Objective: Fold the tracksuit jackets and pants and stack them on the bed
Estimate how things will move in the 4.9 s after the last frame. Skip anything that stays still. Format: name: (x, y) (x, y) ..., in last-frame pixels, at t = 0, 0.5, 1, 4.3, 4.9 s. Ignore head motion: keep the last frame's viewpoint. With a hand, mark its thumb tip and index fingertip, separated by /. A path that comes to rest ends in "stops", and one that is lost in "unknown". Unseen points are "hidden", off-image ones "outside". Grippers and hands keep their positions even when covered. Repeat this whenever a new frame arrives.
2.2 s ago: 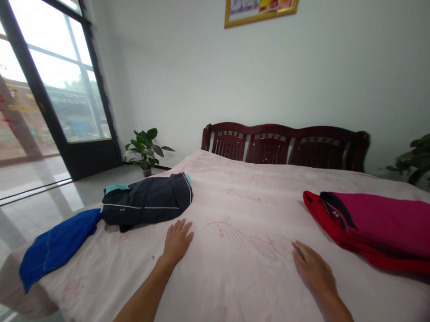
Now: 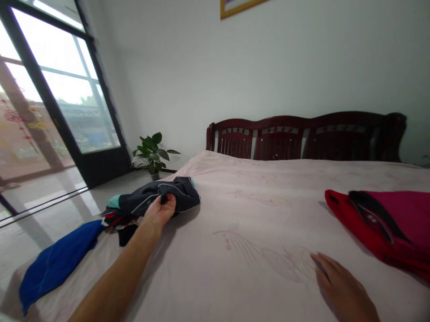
navy tracksuit jacket with teal panels: (158, 195) (214, 234) (220, 244) (242, 238) (243, 237)
left hand: (164, 193)/(166, 188) (303, 270)/(315, 275) (194, 210)/(192, 210) (192, 212)/(188, 210) (223, 217)/(223, 207)
right hand: (319, 269)/(311, 256) (318, 266)/(311, 257) (283, 228)/(277, 225) (354, 261)/(339, 239) (285, 236)/(282, 223)

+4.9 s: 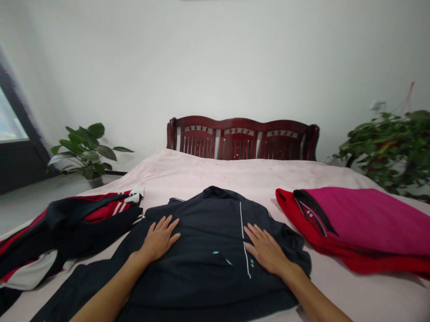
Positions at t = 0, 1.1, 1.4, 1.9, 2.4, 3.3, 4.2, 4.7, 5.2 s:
navy tracksuit jacket with teal panels: (202, 255) (200, 243) (200, 254) (199, 259) (204, 244) (195, 260) (196, 255) (200, 241) (208, 248)
left hand: (178, 234)/(179, 220) (161, 222)/(158, 209) (160, 205)/(164, 201) (168, 230)/(170, 226) (159, 185)/(158, 183) (139, 258)/(148, 245) (169, 249)/(173, 235) (169, 250)/(173, 237) unknown
right hand: (245, 245)/(242, 230) (250, 187)/(246, 183) (280, 262)/(277, 269) (247, 253)/(240, 228) (259, 200)/(250, 191) (265, 247)/(258, 237) (254, 214)/(249, 213) (236, 197)/(232, 196) (232, 236)/(228, 237)

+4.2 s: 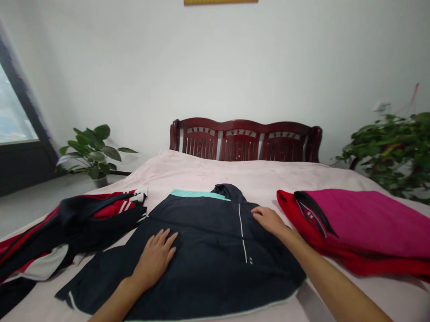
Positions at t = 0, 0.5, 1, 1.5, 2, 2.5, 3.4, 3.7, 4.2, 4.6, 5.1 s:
navy tracksuit jacket with teal panels: (198, 253) (202, 240) (209, 247) (204, 238) (211, 246) (208, 247) (199, 252) (193, 250) (193, 249) (203, 236) (207, 237)
right hand: (255, 214)/(251, 213) (238, 198)/(233, 197) (234, 235)/(230, 237) (246, 214)/(241, 217) (252, 159)/(252, 153) (271, 222)/(272, 220) (273, 257)/(267, 246) (257, 305)/(253, 298) (247, 303)/(241, 304) (273, 235)/(268, 234) (288, 275)/(282, 268)

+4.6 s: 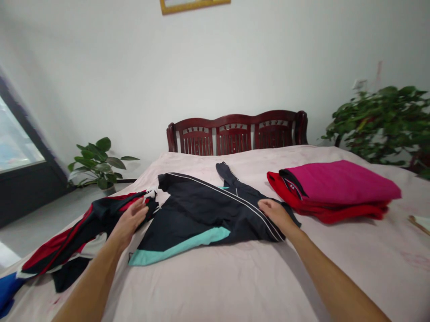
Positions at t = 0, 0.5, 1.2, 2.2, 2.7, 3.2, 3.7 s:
navy tracksuit jacket with teal panels: (208, 215) (212, 217) (218, 220) (222, 219) (224, 223) (222, 219) (218, 219)
left hand: (147, 208)/(146, 201) (138, 256)/(145, 249) (159, 227)/(160, 227) (166, 218)/(169, 214) (189, 197)/(186, 195) (182, 183)/(181, 182) (148, 216)/(156, 214)
right hand: (261, 204)/(258, 205) (273, 229)/(270, 227) (258, 222)/(259, 219) (258, 217)/(261, 219) (261, 218)/(260, 220) (262, 215)/(262, 215) (271, 240)/(257, 231)

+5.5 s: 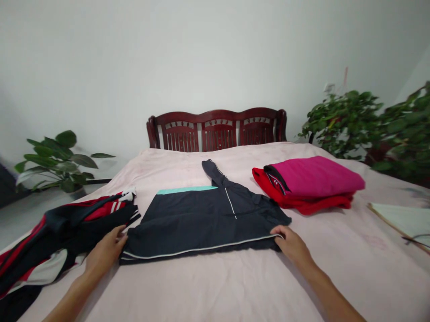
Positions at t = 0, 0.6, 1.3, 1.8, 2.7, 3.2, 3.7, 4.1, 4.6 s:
navy tracksuit jacket with teal panels: (202, 222) (201, 221) (205, 223) (203, 223) (202, 231) (203, 225) (200, 223) (203, 234) (205, 231)
left hand: (126, 235)/(125, 228) (183, 239)/(186, 224) (148, 233)/(145, 223) (142, 231)/(134, 222) (171, 219)/(170, 209) (161, 204)/(156, 198) (155, 195)/(155, 195) (140, 226)/(147, 229) (196, 225)/(199, 215)
right hand: (281, 236)/(273, 234) (204, 237)/(204, 221) (252, 231)/(250, 220) (254, 241)/(244, 236) (225, 210)/(223, 200) (232, 177)/(233, 179) (225, 180)/(224, 176) (240, 200)/(238, 197) unknown

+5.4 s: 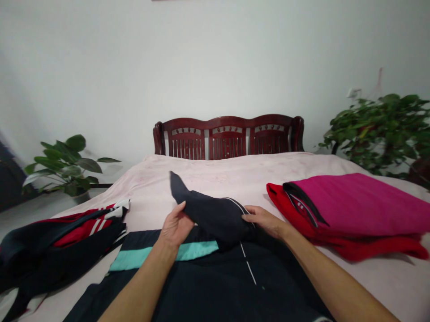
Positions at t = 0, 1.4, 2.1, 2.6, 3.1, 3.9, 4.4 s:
navy tracksuit jacket with teal panels: (208, 267) (201, 271) (200, 277) (203, 275) (201, 278) (200, 284) (200, 284)
left hand: (186, 204)/(191, 194) (222, 244)/(221, 243) (154, 231)/(151, 222) unknown
right hand: (243, 220)/(235, 216) (240, 221)/(238, 221) (254, 219)/(247, 212) (260, 219)/(255, 220) (241, 221)/(239, 222) (219, 247)/(218, 250) (219, 244)/(216, 241)

